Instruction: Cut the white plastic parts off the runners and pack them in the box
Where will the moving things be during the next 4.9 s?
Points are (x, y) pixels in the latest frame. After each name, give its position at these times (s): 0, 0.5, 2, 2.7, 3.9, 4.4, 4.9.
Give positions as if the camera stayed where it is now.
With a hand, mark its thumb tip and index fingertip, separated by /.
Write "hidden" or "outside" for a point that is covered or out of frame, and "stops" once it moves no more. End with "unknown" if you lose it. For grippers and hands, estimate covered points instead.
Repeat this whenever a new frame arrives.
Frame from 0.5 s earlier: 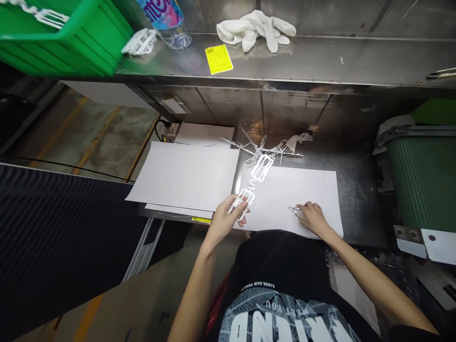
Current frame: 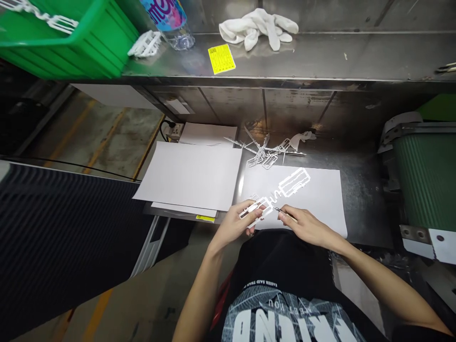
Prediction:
side cutters with beige handles: (283, 213) (284, 212) (291, 204) (300, 190) (283, 206) (284, 206) (288, 206)
white plastic frame: (258, 210) (259, 212) (254, 201) (252, 201) hidden hidden hidden
white plastic frame: (294, 181) (299, 187) (287, 210) (276, 207) (262, 210) (263, 209) (266, 208)
white S-shaped plastic runner: (275, 196) (279, 201) (281, 206) (288, 194) (280, 195) stops
left hand: (263, 209)/(264, 210) (267, 212)/(266, 214) (258, 203)/(252, 195) (281, 215)/(284, 204) (253, 203)/(258, 212) (255, 204)/(259, 212) (263, 207)/(264, 198)
right hand: (279, 213)/(284, 223) (279, 213)/(283, 224) (287, 210)/(290, 208) (284, 199)/(291, 200) (282, 207)/(282, 221) (284, 207)/(283, 220) (284, 206)/(284, 218)

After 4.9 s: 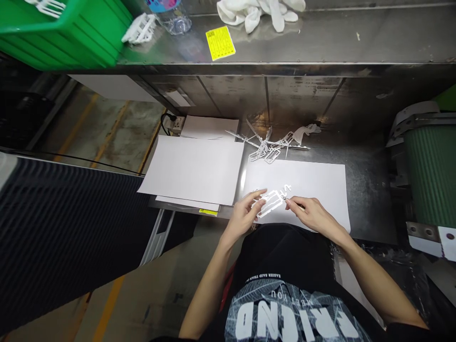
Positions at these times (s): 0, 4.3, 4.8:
white plastic frame: hidden outside (277, 227)
white plastic frame: hidden outside (412, 215)
white S-shaped plastic runner: hidden outside (336, 218)
right hand: (286, 202)/(287, 213) outside unknown

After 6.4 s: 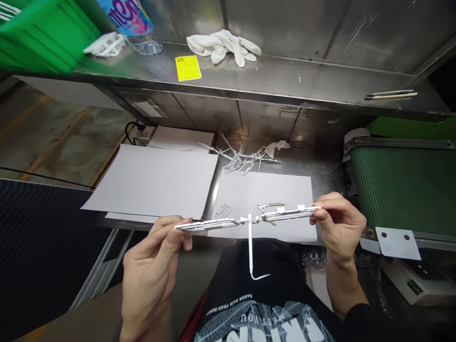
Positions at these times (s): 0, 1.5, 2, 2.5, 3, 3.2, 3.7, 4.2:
side cutters with beige handles: (269, 210) (269, 210) (269, 210) (269, 210) (269, 210) (269, 210) (259, 213) (250, 217)
white plastic frame: (205, 225) (206, 221) (216, 232) (218, 232) (221, 232) (226, 229) (221, 217) (229, 219)
white plastic frame: (291, 214) (286, 209) (287, 211) (287, 211) (284, 212) (275, 205) (248, 190) (262, 193)
white S-shaped plastic runner: (249, 220) (249, 212) (256, 220) (256, 220) (253, 221) (251, 215) (235, 203) (245, 207)
left hand: (183, 228)/(187, 225) (169, 220)/(183, 210) (188, 235)/(185, 242) (189, 232)/(179, 232) (223, 246)/(214, 210) (228, 233)/(225, 220) (226, 223)/(219, 218) (232, 225)/(228, 214)
right hand: (311, 211)/(315, 208) (307, 204)/(303, 190) (302, 204)/(310, 200) (302, 204)/(311, 198) (300, 203)/(303, 198) (295, 192)/(289, 185) (261, 221)/(259, 213) (247, 218)/(245, 224)

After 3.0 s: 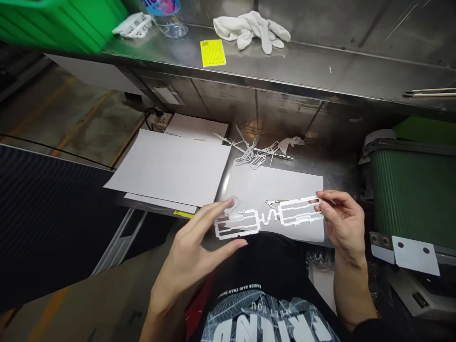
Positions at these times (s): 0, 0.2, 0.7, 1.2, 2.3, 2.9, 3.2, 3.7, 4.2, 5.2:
side cutters with beige handles: (281, 204) (281, 204) (268, 209) (261, 212) (266, 213) (268, 214) (271, 215) (269, 209) (264, 218) (291, 196)
white plastic frame: (237, 224) (239, 222) (232, 209) (239, 213) (245, 212) (245, 213) (251, 213) (252, 215) (233, 205) (226, 208)
white plastic frame: (301, 211) (288, 202) (260, 185) (274, 189) (279, 190) (279, 191) (273, 197) (267, 212) (261, 226) (263, 229)
white S-shaped plastic runner: (269, 217) (264, 210) (246, 196) (257, 201) (262, 201) (262, 202) (265, 202) hidden hidden (270, 208)
left hand: (238, 238)/(232, 202) (241, 226)/(238, 212) (237, 216)/(230, 209) (243, 218)/(240, 207) (248, 219)/(246, 204) (251, 219)/(250, 201) (255, 219)/(254, 204) (256, 221)/(256, 206) (238, 206)/(233, 197) (267, 226)/(261, 222)
right hand: (319, 204)/(323, 199) (311, 192)/(304, 184) (270, 216)/(268, 208) (259, 213)/(255, 218) (263, 211)/(258, 216) (263, 213)/(260, 217) (265, 213)/(266, 222) (260, 209)/(259, 215) (261, 229)/(264, 220) (278, 197)/(283, 198)

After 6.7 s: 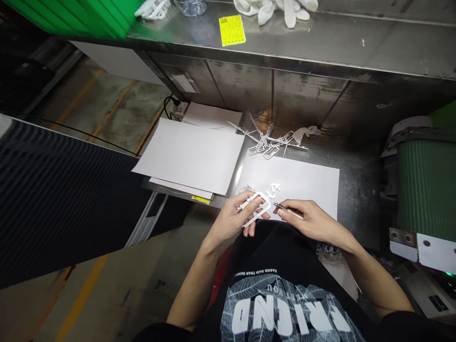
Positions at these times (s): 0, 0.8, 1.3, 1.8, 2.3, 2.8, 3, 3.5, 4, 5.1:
side cutters with beige handles: (284, 207) (285, 208) (293, 204) (294, 201) (309, 192) (306, 191) (312, 194) (307, 197) stops
white plastic frame: (254, 208) (258, 211) (262, 203) (268, 199) (268, 194) (268, 189) (270, 189) (292, 200) (293, 209) (250, 200)
white S-shaped plastic runner: (274, 191) (278, 195) (285, 191) (289, 188) hidden hidden hidden hidden hidden hidden
left hand: (262, 200)/(262, 205) (267, 203)/(269, 208) (271, 213)/(264, 192) (270, 210)/(264, 185) (260, 200)/(259, 192) (273, 195)/(268, 189) (277, 190)/(272, 184) (284, 202)/(275, 188) (272, 211)/(268, 205) (240, 199)/(239, 197)
right hand: (278, 211)/(282, 221) (278, 211)/(279, 220) (283, 203)/(283, 215) (286, 199)/(286, 211) (295, 192)/(293, 191) (296, 195)/(302, 187) (291, 194)/(296, 182) (305, 204)/(305, 193) (306, 217)/(311, 212) (258, 203)/(260, 200)

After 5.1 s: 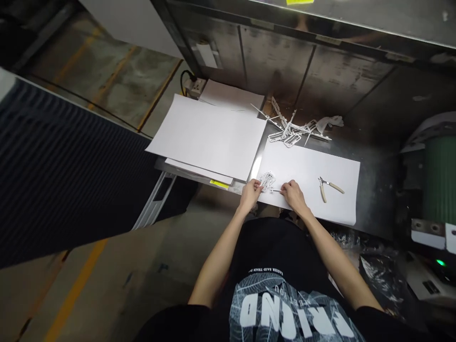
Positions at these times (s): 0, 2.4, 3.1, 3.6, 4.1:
stack of white plastic frames: (266, 181) hidden outside outside outside

